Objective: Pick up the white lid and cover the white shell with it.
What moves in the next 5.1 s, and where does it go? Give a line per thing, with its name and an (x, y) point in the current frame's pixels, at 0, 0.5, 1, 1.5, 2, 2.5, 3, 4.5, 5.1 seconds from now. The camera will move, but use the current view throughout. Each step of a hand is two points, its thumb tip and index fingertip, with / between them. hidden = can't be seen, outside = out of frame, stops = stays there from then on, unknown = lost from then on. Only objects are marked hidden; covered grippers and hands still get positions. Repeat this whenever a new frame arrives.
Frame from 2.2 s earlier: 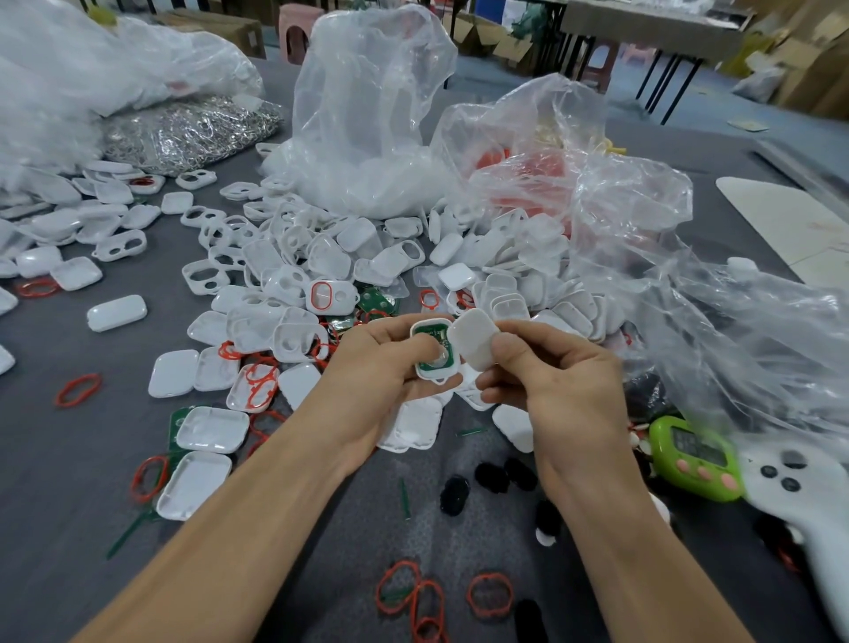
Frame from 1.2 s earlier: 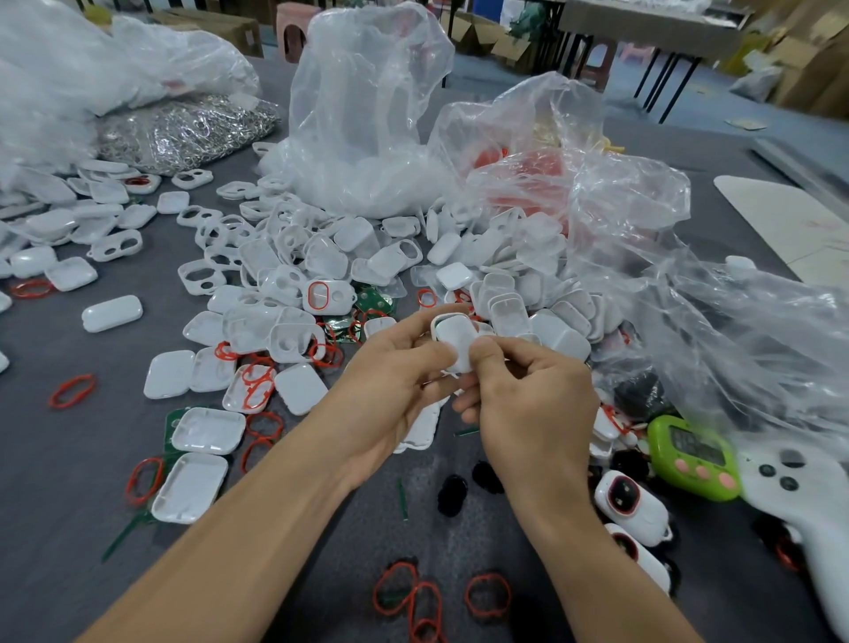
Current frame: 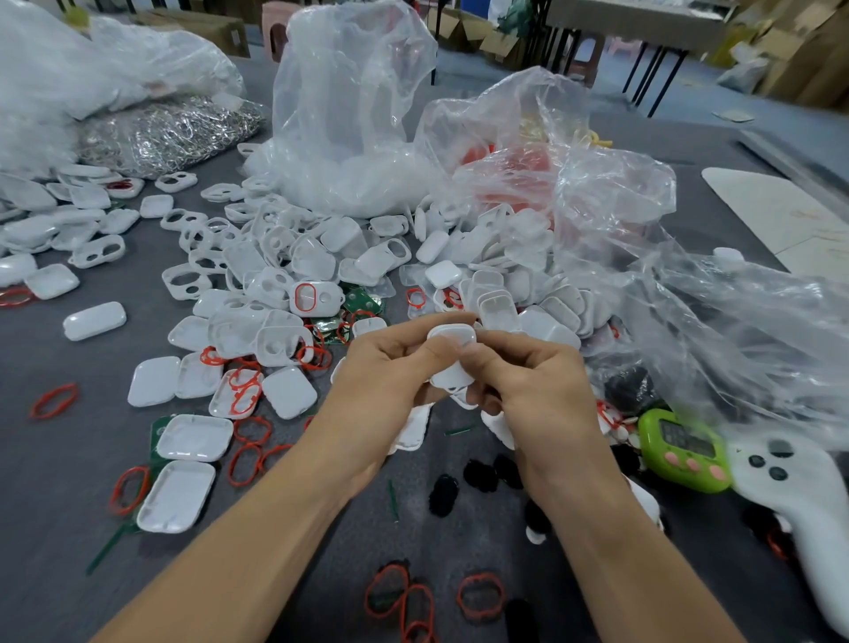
white shell with green circuit board: (451, 358) (450, 370) (441, 366) (450, 354) (451, 359) (445, 350) (449, 354) (458, 373) (453, 373)
left hand: (454, 341)/(474, 324) (446, 352)/(473, 338) (440, 345)/(465, 333) (446, 366)/(468, 327) (449, 363)/(458, 304) (446, 351)/(459, 320) (460, 376)/(466, 315) (451, 371)/(474, 334) (448, 365)/(470, 336)
right hand: (457, 344)/(447, 333) (460, 350)/(449, 351) (455, 352)/(438, 351) (454, 377)/(444, 369) (473, 369)/(460, 331) (462, 353)/(461, 325) (458, 360)/(439, 357) (455, 374)/(446, 370) (454, 372)/(443, 369)

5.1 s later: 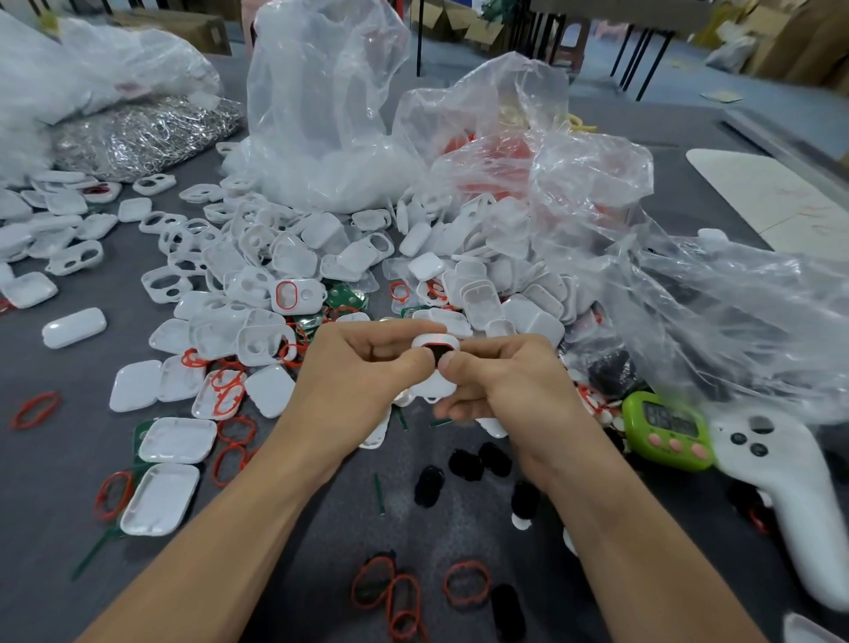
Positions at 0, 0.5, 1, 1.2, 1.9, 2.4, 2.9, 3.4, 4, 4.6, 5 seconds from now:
white shell with green circuit board: (435, 365) (428, 359) (446, 355) (447, 354) (436, 347) (429, 332) (433, 353) (439, 349) (440, 345) (435, 343) (428, 361)
left hand: (429, 357)/(450, 327) (429, 350)/(435, 332) (432, 352)/(458, 319) (433, 348)/(455, 314) (436, 353)/(441, 308) (436, 332)/(438, 295) (440, 344)/(428, 324) (443, 345)/(441, 311) (446, 341)/(438, 319) (429, 338)/(408, 317) (409, 344)/(401, 341)
right hand: (436, 363)/(425, 361) (438, 381)/(412, 360) (451, 372)/(421, 358) (450, 361)/(423, 348) (428, 388)/(434, 369) (427, 359)/(416, 343) (436, 371)/(419, 356) (443, 364)/(432, 353) (450, 352)/(433, 340) (452, 350)/(465, 346) (459, 354)/(465, 360)

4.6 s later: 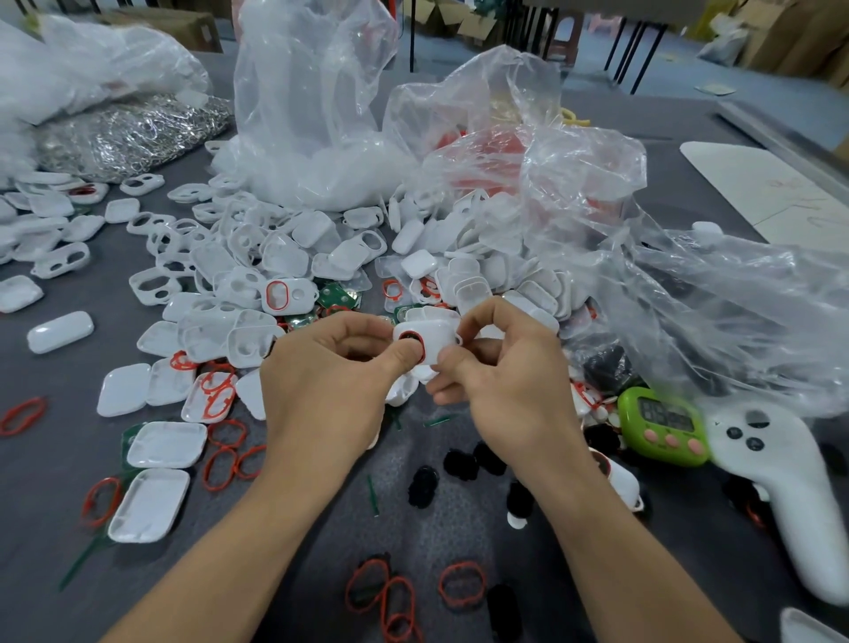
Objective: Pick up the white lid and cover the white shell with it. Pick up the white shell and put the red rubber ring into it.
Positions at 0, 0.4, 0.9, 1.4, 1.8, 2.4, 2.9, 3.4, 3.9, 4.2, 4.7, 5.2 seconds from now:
white shell with green circuit board: (427, 342) (420, 361) (374, 341) (425, 331) (417, 330) (421, 335) (563, 431) (588, 442) (613, 453) (599, 440) (578, 435) (578, 435)
left hand: (421, 337)/(399, 316) (401, 343)/(392, 341) (377, 350)/(373, 313) (426, 349)/(426, 293) (419, 352)/(413, 369) (422, 345)/(417, 377) (420, 342)/(427, 326) (401, 369)/(405, 320) (379, 348)/(383, 306) (379, 357)/(393, 310) (424, 373)/(403, 267) (372, 367)/(416, 334)
right hand: (445, 349)/(457, 345) (452, 352)/(458, 358) (440, 355)/(422, 332) (458, 329)/(444, 333) (432, 337)/(424, 356) (427, 345)/(436, 368) (575, 440)/(598, 472) (484, 388)/(468, 375) (583, 385)/(580, 384) (600, 431)/(584, 409) (497, 345)/(472, 309) (503, 325)/(477, 316)

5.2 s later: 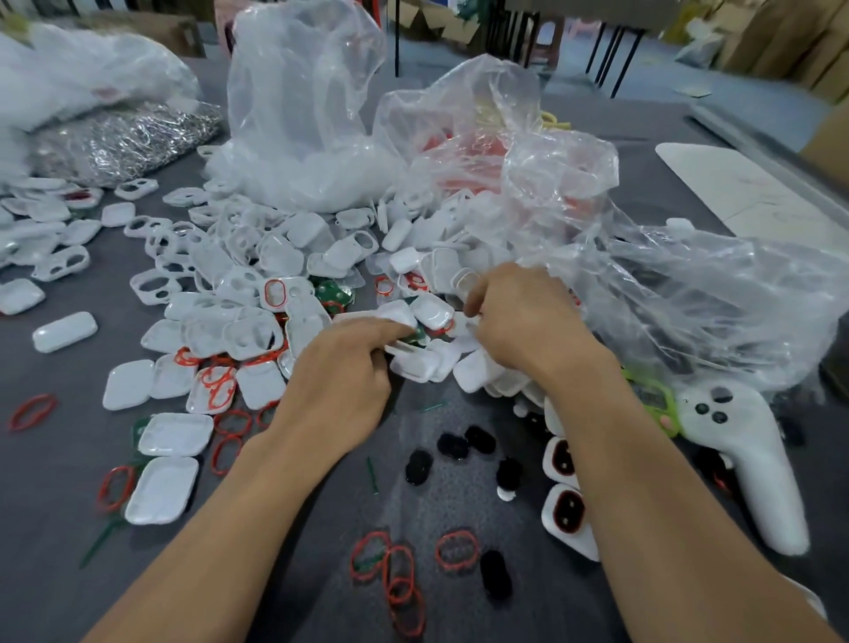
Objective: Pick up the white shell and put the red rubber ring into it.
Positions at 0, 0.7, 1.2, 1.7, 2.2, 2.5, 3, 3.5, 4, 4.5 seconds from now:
white shell with two holes: hidden hidden (297, 303) (385, 337) (377, 346) (379, 356) (421, 382) (425, 367) (409, 361) (432, 337)
red rubber ring: hidden hidden hidden hidden hidden hidden (487, 329) (432, 351) (410, 362) (462, 315)
left hand: (368, 358)/(409, 327) (305, 324)/(265, 229) (270, 295)/(248, 226) (391, 299)/(404, 280) (382, 322)/(400, 330) (385, 328)/(386, 331) (435, 347)/(432, 343) (427, 338)/(439, 336) (417, 323)/(412, 314) (423, 329)/(446, 333)
right hand: (490, 316)/(466, 308) (333, 299)/(317, 280) (323, 262)/(320, 273) (438, 328)/(431, 329) (566, 357)/(548, 347) (574, 373)/(550, 354) (472, 327)/(475, 311) (429, 339)/(430, 333) (421, 354)/(403, 338) (454, 326)/(461, 295)

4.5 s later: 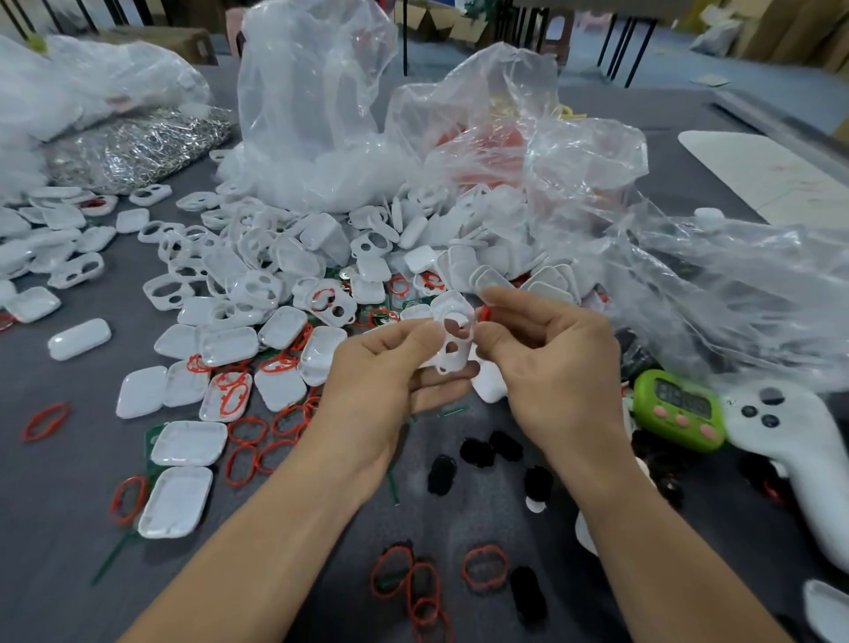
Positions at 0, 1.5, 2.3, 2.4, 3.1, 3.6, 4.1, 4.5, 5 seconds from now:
white shell with two holes: (452, 338) (443, 375) (453, 362) (453, 361) (451, 363) (454, 365) (441, 373) (443, 398) (444, 377)
red rubber ring: (483, 314) (447, 355) (473, 337) (474, 338) (459, 347) (464, 347) (447, 353) (456, 376) (448, 355)
left hand: (442, 330)/(467, 333) (443, 356)/(448, 356) (443, 349)/(442, 346) (442, 347)/(439, 344) (446, 348)/(443, 348) (448, 349)/(443, 347) (435, 356)/(440, 359) (436, 381)/(454, 383) (443, 371)/(450, 373)
right hand: (475, 327)/(481, 293) (451, 356)/(440, 332) (466, 353)/(467, 315) (465, 352)/(465, 316) (455, 357)/(451, 325) (458, 353)/(454, 325) (444, 367)/(453, 338) (441, 404)/(465, 362) (443, 372)/(440, 330)

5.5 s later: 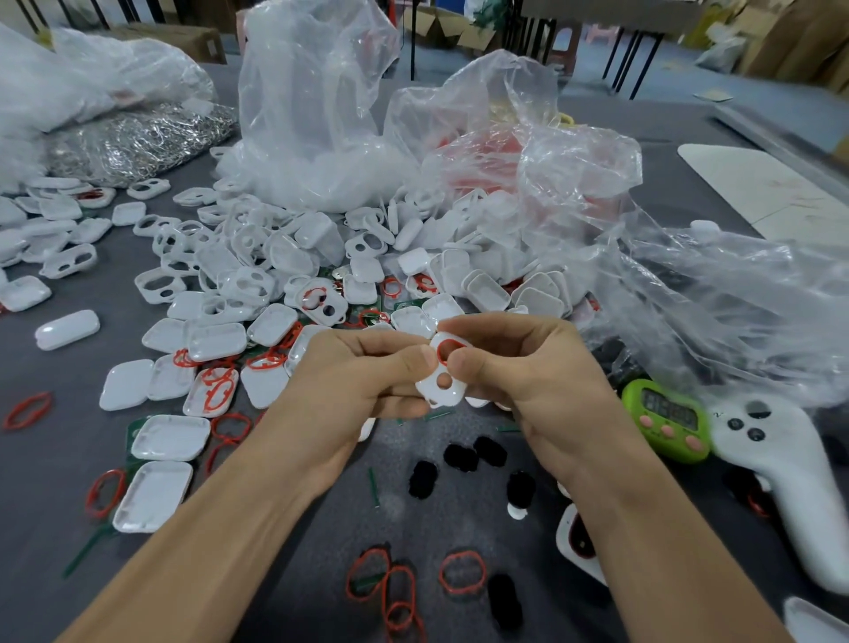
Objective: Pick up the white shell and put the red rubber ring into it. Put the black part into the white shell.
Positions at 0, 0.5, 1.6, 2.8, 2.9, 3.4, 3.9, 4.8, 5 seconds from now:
white shell with two holes: (444, 370) (438, 377) (380, 335) (422, 356) (420, 355) (419, 356) (430, 367) (434, 381) (431, 391)
red rubber ring: (450, 351) (438, 354) (381, 321) (418, 338) (416, 338) (416, 338) hidden hidden hidden
black oval part: (460, 457) (460, 457) (460, 457) (469, 349) (465, 351) (457, 351) (434, 357) (431, 361) (429, 372)
left hand: (437, 358)/(445, 360) (435, 367)/(437, 350) (384, 331)/(383, 318) (415, 375)/(437, 337) (417, 373)/(434, 337) (413, 371)/(435, 334) (425, 378)/(450, 345) (428, 381)/(458, 354) (421, 390)/(459, 364)
right hand: (438, 361)/(438, 332) (440, 357)/(438, 338) (460, 397)/(460, 387) (454, 342)/(454, 330) (453, 344)/(453, 333) (457, 357)/(454, 336) (448, 354)/(437, 326) (428, 348)/(458, 356) (422, 363)/(447, 365)

